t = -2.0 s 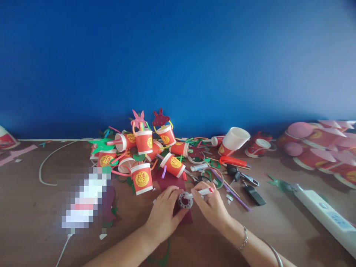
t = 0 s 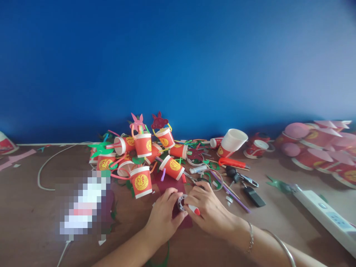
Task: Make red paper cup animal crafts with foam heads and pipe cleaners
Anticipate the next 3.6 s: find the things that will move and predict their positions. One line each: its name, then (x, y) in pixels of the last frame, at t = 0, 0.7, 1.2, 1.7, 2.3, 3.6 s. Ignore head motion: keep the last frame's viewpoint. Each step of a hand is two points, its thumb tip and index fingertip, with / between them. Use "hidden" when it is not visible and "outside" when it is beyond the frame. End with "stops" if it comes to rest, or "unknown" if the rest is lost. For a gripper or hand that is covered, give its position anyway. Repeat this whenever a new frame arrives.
white marker with red end: (192, 208) (206, 185) (205, 190) (204, 190) (203, 190) (202, 193)
small gray perforated ring: (182, 202) (185, 204) (175, 190) (177, 196) (175, 200) (175, 201)
left hand: (182, 212)/(184, 198) (183, 212)/(183, 196) (177, 194)/(175, 186) (174, 200)/(174, 189) (173, 207)/(172, 193) (175, 210)/(173, 193)
right hand: (187, 204)/(186, 209) (200, 181)/(197, 186) (198, 187)/(194, 187) (198, 187)/(193, 187) (197, 188)/(192, 188) (196, 193)/(192, 189)

